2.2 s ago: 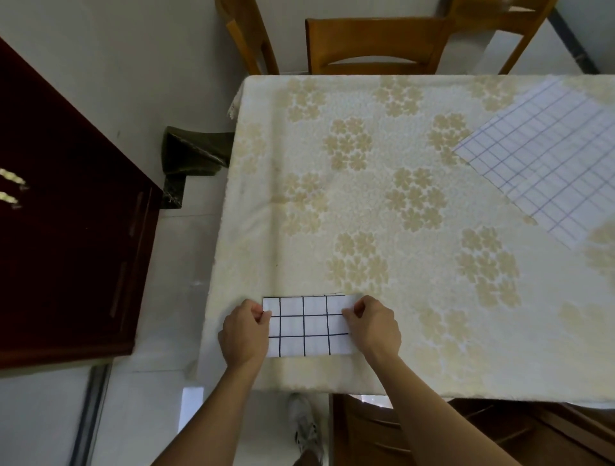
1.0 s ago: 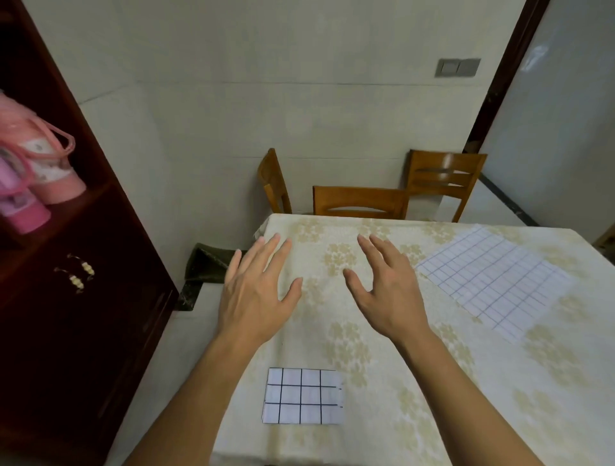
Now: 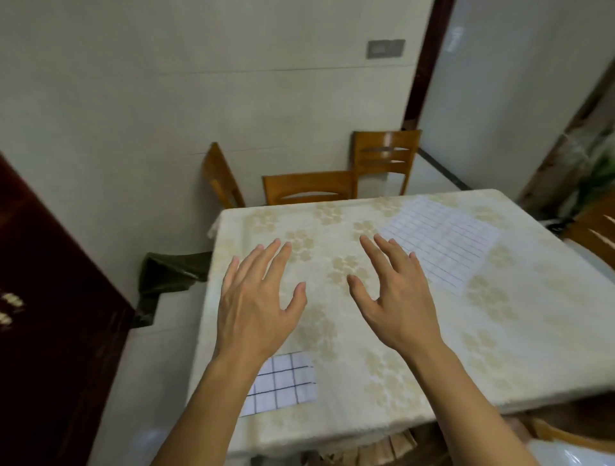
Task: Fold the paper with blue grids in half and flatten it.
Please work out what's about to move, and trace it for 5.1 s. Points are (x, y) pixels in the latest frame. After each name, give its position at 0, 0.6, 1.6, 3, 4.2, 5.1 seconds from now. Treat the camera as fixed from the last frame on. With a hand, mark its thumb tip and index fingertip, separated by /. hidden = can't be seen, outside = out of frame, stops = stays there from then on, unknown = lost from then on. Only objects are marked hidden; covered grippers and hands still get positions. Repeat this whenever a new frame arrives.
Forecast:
left hand: (302, 282)/(286, 247) (484, 330)/(468, 287) outside outside outside/(591, 231) (490, 276)/(479, 268)
right hand: (353, 276)/(365, 238) (567, 353)/(599, 318) outside outside (610, 201)/(587, 194) (501, 243)/(492, 242)

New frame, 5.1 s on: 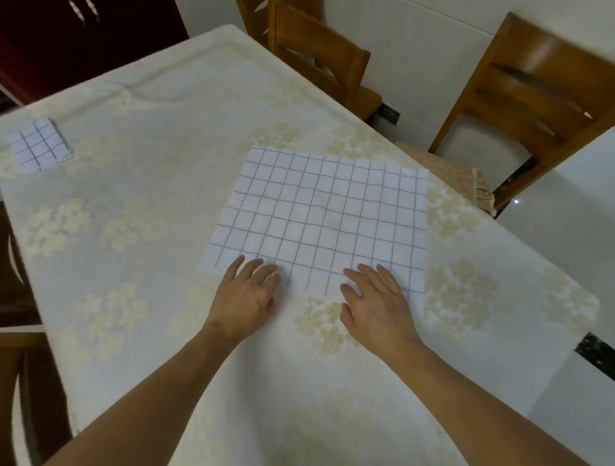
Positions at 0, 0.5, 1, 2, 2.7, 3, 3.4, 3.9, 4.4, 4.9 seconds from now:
blue-grid paper: (322, 221) (322, 224) (322, 238) (306, 443) (314, 371) (313, 357) (308, 358) (311, 352) (311, 365) (310, 381)
left hand: (265, 303)/(270, 281) (274, 282)/(276, 271) (287, 306)/(289, 297) outside (232, 369)/(241, 359) (245, 342)/(249, 336) (253, 393)/(251, 364) (262, 430)/(243, 377) (208, 443)/(217, 389) (261, 445)/(251, 384)
right hand: (350, 305)/(352, 293) (354, 298)/(352, 303) (366, 312)/(357, 299) outside (389, 363)/(375, 342) (374, 330)/(361, 318) (363, 364)/(363, 335) (361, 418)/(368, 374) (415, 418)/(399, 377) (371, 419)/(375, 365)

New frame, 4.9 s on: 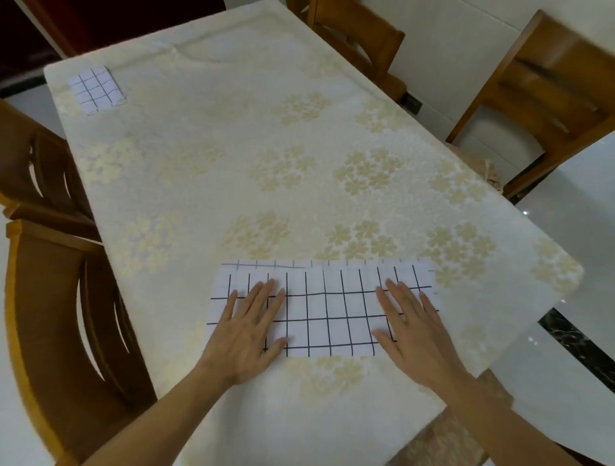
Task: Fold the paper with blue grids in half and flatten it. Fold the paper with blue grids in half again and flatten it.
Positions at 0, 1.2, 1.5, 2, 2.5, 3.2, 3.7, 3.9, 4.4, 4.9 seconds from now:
blue-grid paper: (324, 309) (328, 304) (329, 305) (330, 305) (319, 305) (326, 306) (329, 305) (329, 306) (323, 304) (314, 323)
left hand: (286, 337)/(280, 293) (325, 302)/(314, 269) (285, 307)/(268, 274) (263, 301)/(244, 268) (258, 310)/(236, 279) (265, 320)/(248, 288) (269, 311)/(250, 279) (266, 314)/(245, 282) (229, 326)/(208, 305) (212, 351)/(197, 343)
right hand: (377, 329)/(384, 291) (333, 294)/(346, 263) (382, 295)/(402, 266) (393, 300)/(415, 270) (389, 291)/(408, 261) (384, 285)/(403, 254) (382, 298)/(400, 263) (384, 307)/(400, 271) (359, 294)/(358, 264) (245, 300)/(223, 299)

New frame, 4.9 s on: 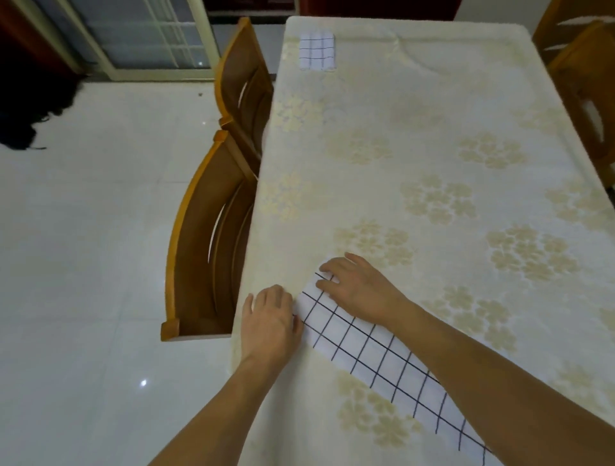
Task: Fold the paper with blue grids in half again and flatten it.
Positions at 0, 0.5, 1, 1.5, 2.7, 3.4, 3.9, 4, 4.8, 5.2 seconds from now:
blue-grid paper: (392, 364) (386, 360) (388, 359) (388, 359) (390, 210) (338, 366) (324, 450) (323, 454) (335, 372) (339, 358)
left hand: (294, 319)/(286, 305) (297, 315)/(288, 307) (299, 325)/(298, 305) (302, 314)/(300, 303) (386, 122)/(394, 111) outside outside outside (306, 361)/(315, 348) (311, 312)/(319, 299)
right hand: (341, 297)/(325, 284) (322, 297)/(308, 286) (317, 292)/(314, 285) (322, 288)/(317, 286) (488, 121)/(477, 126) outside outside outside (370, 369)/(368, 370) (371, 318)/(370, 319)

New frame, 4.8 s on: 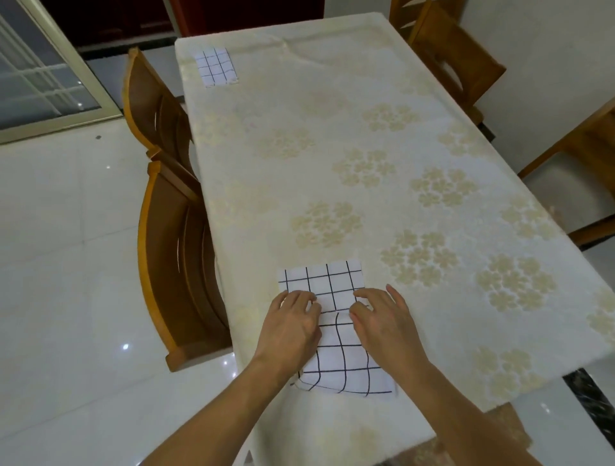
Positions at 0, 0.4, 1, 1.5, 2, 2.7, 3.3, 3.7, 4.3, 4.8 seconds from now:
blue-grid paper: (334, 331) (332, 322) (328, 316) stops
left hand: (308, 333)/(311, 320) (296, 295)/(299, 281) (293, 282)/(285, 259) (324, 313)/(306, 283) (314, 314)/(301, 286) (308, 301)/(289, 272) (323, 342)/(301, 312) (313, 339)/(286, 311) (310, 340)/(284, 310) (315, 390)/(313, 361)
right hand: (360, 317)/(358, 318) (346, 279)/(346, 280) (339, 265)/(340, 255) (328, 291)/(341, 264) (319, 290)/(328, 265) (320, 296)/(335, 265) (329, 335)/(344, 303) (335, 334)/(354, 298) (337, 337)/(357, 300) (372, 381)/(358, 355)

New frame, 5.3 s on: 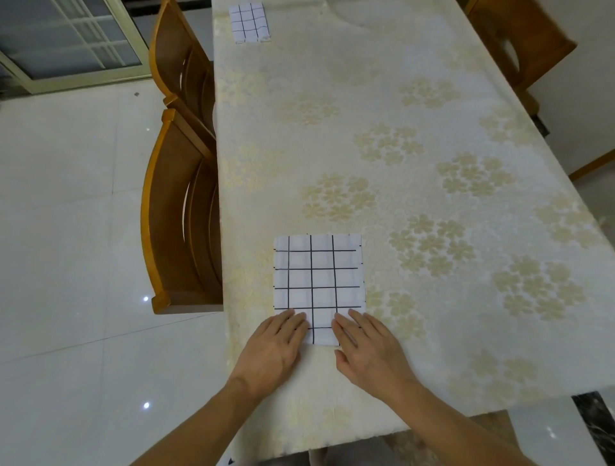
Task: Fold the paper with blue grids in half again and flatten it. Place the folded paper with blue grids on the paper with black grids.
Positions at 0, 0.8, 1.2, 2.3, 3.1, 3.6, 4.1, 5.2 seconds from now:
blue-grid paper: (319, 288) (324, 304) (329, 329) (324, 318) (327, 322) (326, 319) (325, 321) (324, 327)
left hand: (289, 356)/(299, 328) (293, 363)/(303, 343) (298, 373)/(306, 358) (320, 320)/(314, 289) (318, 327)/(315, 291) (321, 322)/(319, 289) (306, 322)/(296, 285) (278, 317)/(265, 291)
right hand: (340, 350)/(339, 323) (359, 355)/(351, 340) (372, 360)/(369, 352) (324, 318)/(338, 286) (330, 324)/(353, 291) (323, 320)/(338, 287) (339, 327)/(364, 293) (374, 329)/(393, 300)

